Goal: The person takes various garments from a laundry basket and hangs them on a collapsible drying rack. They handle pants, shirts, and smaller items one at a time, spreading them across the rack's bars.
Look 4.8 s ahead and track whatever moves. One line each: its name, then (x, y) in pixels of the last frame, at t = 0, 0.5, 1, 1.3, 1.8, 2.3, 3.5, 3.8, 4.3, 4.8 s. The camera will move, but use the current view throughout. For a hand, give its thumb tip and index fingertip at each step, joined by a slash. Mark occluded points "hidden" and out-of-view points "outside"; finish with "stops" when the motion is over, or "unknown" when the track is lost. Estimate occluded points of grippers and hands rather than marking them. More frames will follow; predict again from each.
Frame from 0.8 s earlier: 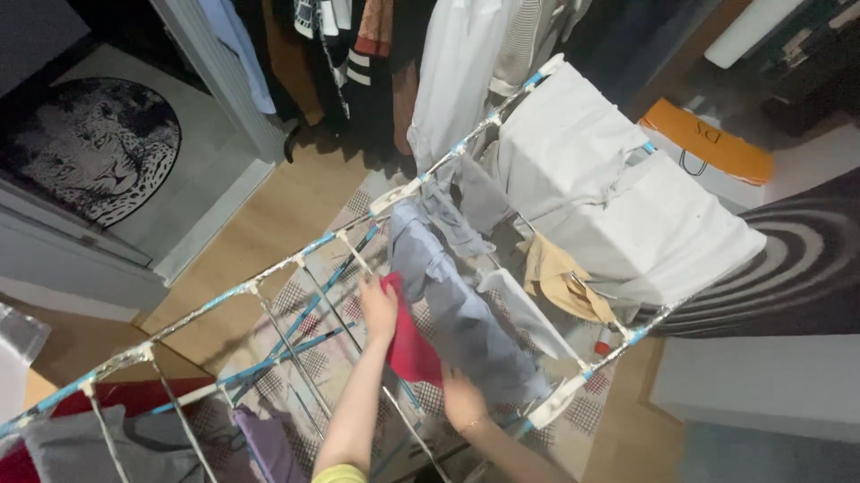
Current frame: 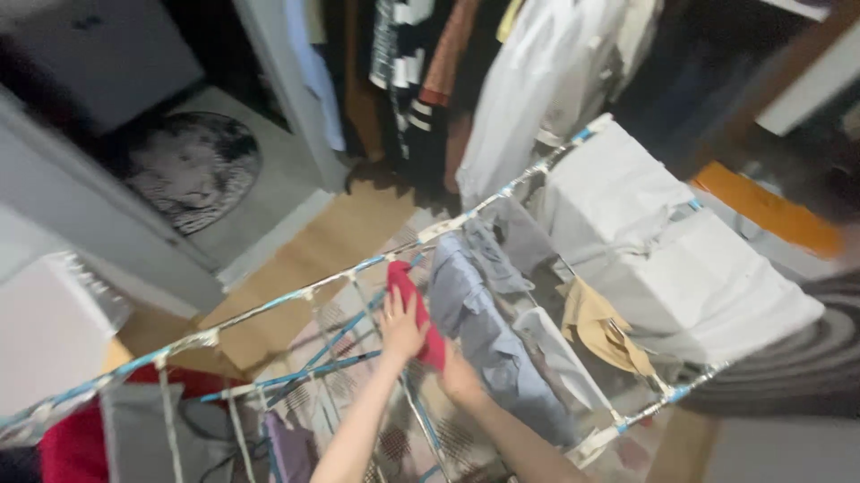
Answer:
left hand: (428, 324)/(410, 296) outside outside outside outside outside outside outside outside outside
right hand: (441, 366)/(444, 337) (474, 442)/(478, 407) outside outside outside outside outside outside outside outside

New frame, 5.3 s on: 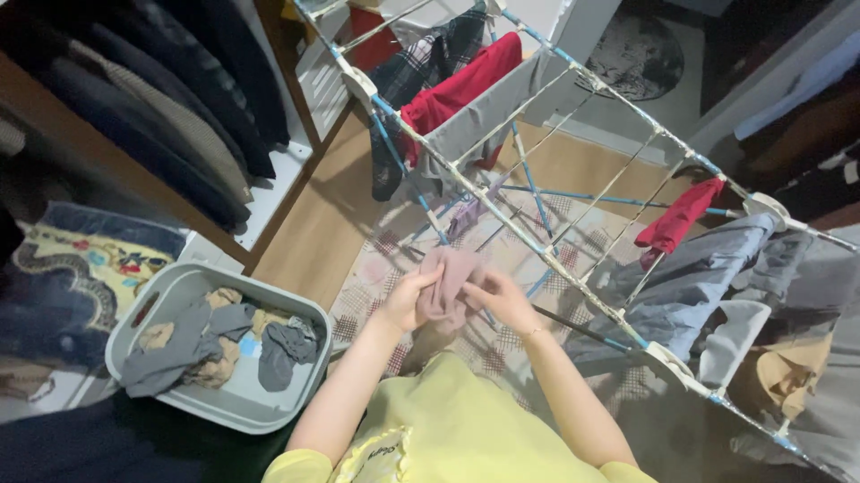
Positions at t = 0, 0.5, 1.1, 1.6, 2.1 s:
small dusty pink garment: (449, 284) (441, 298) (412, 271) (421, 274) (440, 266)
left hand: (438, 265)/(457, 257) (429, 285)/(423, 270) (402, 242)/(414, 242) (388, 250)/(388, 250) (431, 261)/(427, 262)
right hand: (466, 289)/(464, 276) (452, 273)/(441, 271) (427, 280)/(430, 262) (464, 249)/(452, 249) (465, 264)/(471, 259)

